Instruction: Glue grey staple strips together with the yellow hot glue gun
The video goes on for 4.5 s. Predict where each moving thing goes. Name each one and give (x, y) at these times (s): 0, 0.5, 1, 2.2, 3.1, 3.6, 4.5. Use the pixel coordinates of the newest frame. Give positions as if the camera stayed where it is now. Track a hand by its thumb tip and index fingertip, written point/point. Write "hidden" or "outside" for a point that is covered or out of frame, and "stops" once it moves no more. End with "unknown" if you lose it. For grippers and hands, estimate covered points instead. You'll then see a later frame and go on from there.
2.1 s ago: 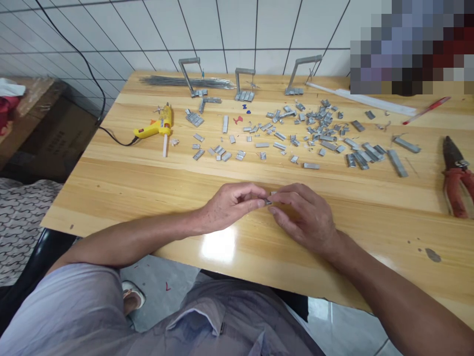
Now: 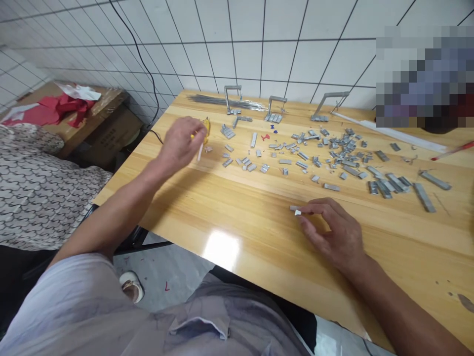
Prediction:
yellow hot glue gun: (205, 128) (202, 130) (264, 206) (261, 208) stops
short grey staple piece: (298, 213) (300, 209) (315, 201) (298, 209) (298, 213) (298, 213) (301, 211)
left hand: (203, 134)/(206, 138) (202, 137)/(196, 128) (255, 206)/(260, 197) (256, 213)/(264, 209) (253, 216)/(262, 212) (252, 214)/(258, 211) (251, 214)/(260, 208)
right hand: (302, 215)/(300, 214) (305, 210)/(305, 213) (318, 204)/(318, 204) (302, 211)/(299, 208) (301, 215)/(297, 212) (301, 215)/(299, 211) (304, 214)/(300, 209)

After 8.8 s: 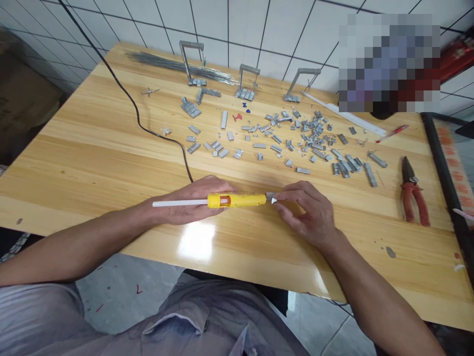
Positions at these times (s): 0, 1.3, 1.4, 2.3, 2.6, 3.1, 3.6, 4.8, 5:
yellow hot glue gun: (236, 200) (236, 200) (236, 200) (236, 200) (233, 187) (237, 200) (233, 196) (230, 191) (230, 191)
short grey staple piece: (273, 201) (274, 200) (274, 200) (275, 200) (288, 189) (280, 195) (279, 199) (293, 193) (290, 195)
left hand: (226, 207)/(232, 202) (226, 207)/(233, 203) (225, 206)/(233, 202) (226, 206)/(232, 201) (227, 195)/(234, 187) (231, 206)/(237, 197) (228, 201)/(227, 195) (228, 197)/(224, 195) (227, 197)/(224, 196)
right hand: (277, 203)/(273, 199) (277, 202)/(273, 200) (276, 202)/(273, 200) (278, 203)/(275, 200) (290, 192)/(291, 193) (283, 197)/(282, 197) (281, 201)/(281, 202) (293, 195)/(295, 196) (292, 196)/(294, 199)

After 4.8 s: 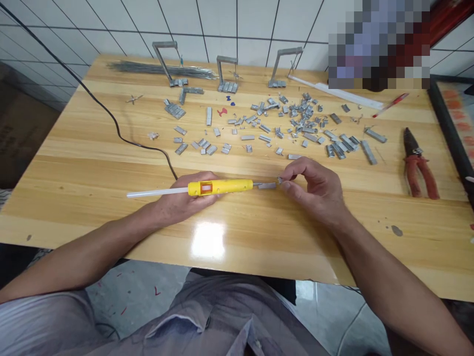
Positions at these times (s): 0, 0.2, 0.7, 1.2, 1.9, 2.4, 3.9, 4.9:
short grey staple piece: (281, 181) (278, 183) (268, 188) stops
right hand: (281, 182)/(283, 184) (279, 183)/(282, 187) (271, 191)/(271, 192) stops

